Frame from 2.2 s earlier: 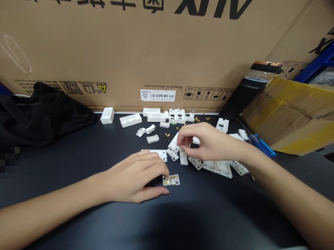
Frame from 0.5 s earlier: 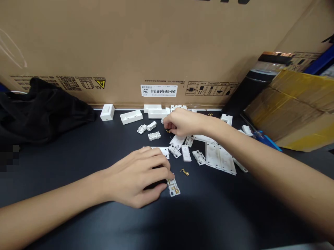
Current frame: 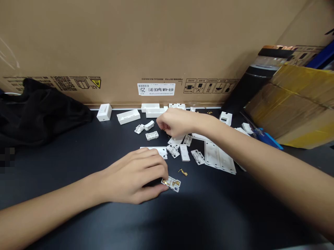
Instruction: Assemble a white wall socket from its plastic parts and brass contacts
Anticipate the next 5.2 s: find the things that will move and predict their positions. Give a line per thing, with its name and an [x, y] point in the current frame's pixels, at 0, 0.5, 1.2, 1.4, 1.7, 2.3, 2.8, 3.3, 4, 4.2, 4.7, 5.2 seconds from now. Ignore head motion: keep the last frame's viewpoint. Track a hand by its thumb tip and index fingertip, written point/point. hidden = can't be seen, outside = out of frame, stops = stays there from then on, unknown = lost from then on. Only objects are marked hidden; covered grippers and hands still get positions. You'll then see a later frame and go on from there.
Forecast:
white socket base with brass contacts: [171, 183] [171, 183] [171, 183] [171, 183] [172, 180] [173, 176] stops
small brass contact: hidden hidden hidden hidden [183, 159] [169, 166] [166, 164] [165, 156] [173, 163] [174, 169] [173, 174] [174, 174]
left hand: [166, 185]/[167, 181] [166, 186]/[167, 182] [167, 186]/[167, 183] [167, 186]/[167, 182] [167, 184]/[168, 180] [167, 172]/[173, 167] [162, 165]/[167, 168] [161, 160]/[160, 163] [166, 176]/[169, 167] [166, 179]/[170, 175] [167, 179]/[172, 180] [167, 180]/[172, 180]
right hand: [174, 129]/[168, 132] [170, 128]/[165, 131] [170, 128]/[163, 128] [172, 129]/[169, 128] [189, 161]/[189, 160] [169, 184]/[174, 165] [169, 183]/[172, 163] [172, 158]/[165, 162] [181, 163]/[178, 170] [183, 168]/[184, 177] [182, 173]/[186, 183] [189, 173]/[186, 184]

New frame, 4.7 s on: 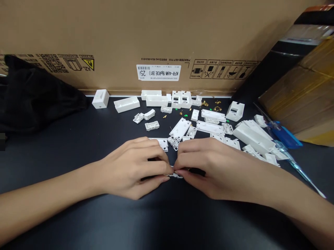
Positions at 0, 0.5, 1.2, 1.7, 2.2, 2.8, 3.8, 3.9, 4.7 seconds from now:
right hand: [184, 169]/[188, 180] [192, 169]/[188, 181] [194, 173]/[183, 183] [188, 170]/[182, 179] [189, 173]/[188, 183] [190, 177]/[182, 186] [193, 176]/[181, 186] [193, 175]/[180, 185] [193, 174]/[181, 182]

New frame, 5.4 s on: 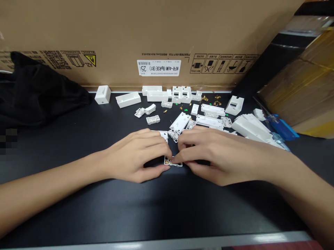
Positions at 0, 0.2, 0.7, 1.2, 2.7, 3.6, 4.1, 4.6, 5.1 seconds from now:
left hand: [167, 166]/[169, 161] [167, 166]/[170, 164] [167, 166]/[169, 166] [167, 166]/[171, 162] [168, 166]/[170, 166] [167, 163]/[168, 163] [169, 161]/[168, 155] [166, 156]/[170, 160] [166, 157]/[169, 161]
right hand: [192, 161]/[182, 170] [192, 160]/[184, 170] [193, 161]/[184, 171] [194, 162]/[189, 172] [181, 163]/[180, 169] [181, 159]/[185, 166] [180, 154]/[181, 160] [176, 155]/[176, 161] [175, 156]/[175, 161]

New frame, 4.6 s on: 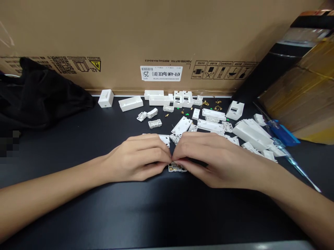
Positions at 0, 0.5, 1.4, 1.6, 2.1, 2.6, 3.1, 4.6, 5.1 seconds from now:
small brass contact: [172, 162] [172, 160] [173, 163] [172, 159] [173, 161] [178, 165] [176, 167] stops
left hand: [168, 161]/[172, 165] [168, 162]/[171, 166] [169, 164]/[173, 169] [168, 164]/[171, 168] [169, 164]/[170, 169] [172, 176]/[173, 171] [172, 176]/[173, 174] [170, 173]/[171, 173] [170, 172]/[172, 173]
right hand: [179, 160]/[178, 166] [178, 161]/[177, 165] [180, 159]/[182, 167] [179, 160]/[177, 165] [179, 161]/[176, 166] [187, 163]/[188, 171] [186, 164]/[193, 174] [193, 168]/[188, 178] [193, 168]/[192, 179]

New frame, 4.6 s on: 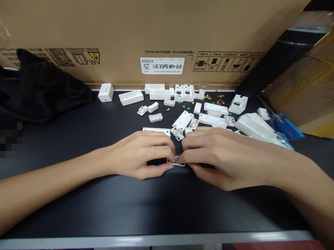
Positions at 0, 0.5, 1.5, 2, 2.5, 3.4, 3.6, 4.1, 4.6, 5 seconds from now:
left hand: [171, 165]/[172, 166] [171, 164]/[173, 165] [171, 164]/[172, 164] [172, 167]/[176, 159] [151, 144]/[161, 141] [147, 117]/[155, 118] [148, 118]/[151, 122] [148, 120]/[150, 118] [149, 117]/[148, 117] [151, 105]/[149, 101]
right hand: [194, 161]/[188, 170] [194, 161]/[193, 171] [194, 161]/[194, 172] [197, 153]/[194, 159] [203, 146]/[197, 148] [198, 139]/[199, 138] [198, 137]/[198, 136] [199, 136]/[197, 134] [199, 135]/[197, 133] [200, 134]/[199, 133]

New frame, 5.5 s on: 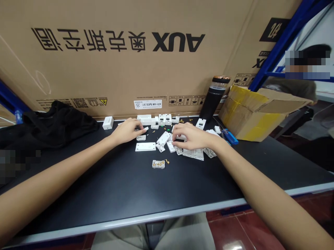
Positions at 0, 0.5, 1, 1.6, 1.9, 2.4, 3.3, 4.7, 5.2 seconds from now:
small white plastic cover: [145, 129] [156, 134] [151, 151] [148, 152] stops
left hand: [147, 130]/[142, 131] [156, 138]/[154, 135] [149, 155]/[150, 153] [145, 154]/[151, 155] [148, 161]/[154, 155] [153, 166]/[158, 164] [153, 164]/[155, 165] [154, 167]/[156, 163] [141, 146]/[144, 146]
right hand: [174, 144]/[175, 144] [169, 143]/[166, 139] [166, 153]/[166, 151] [169, 162]/[165, 158] [168, 160]/[166, 159] [165, 165]/[164, 166] [165, 162]/[169, 166] [167, 162]/[163, 165] [172, 149]/[172, 149]

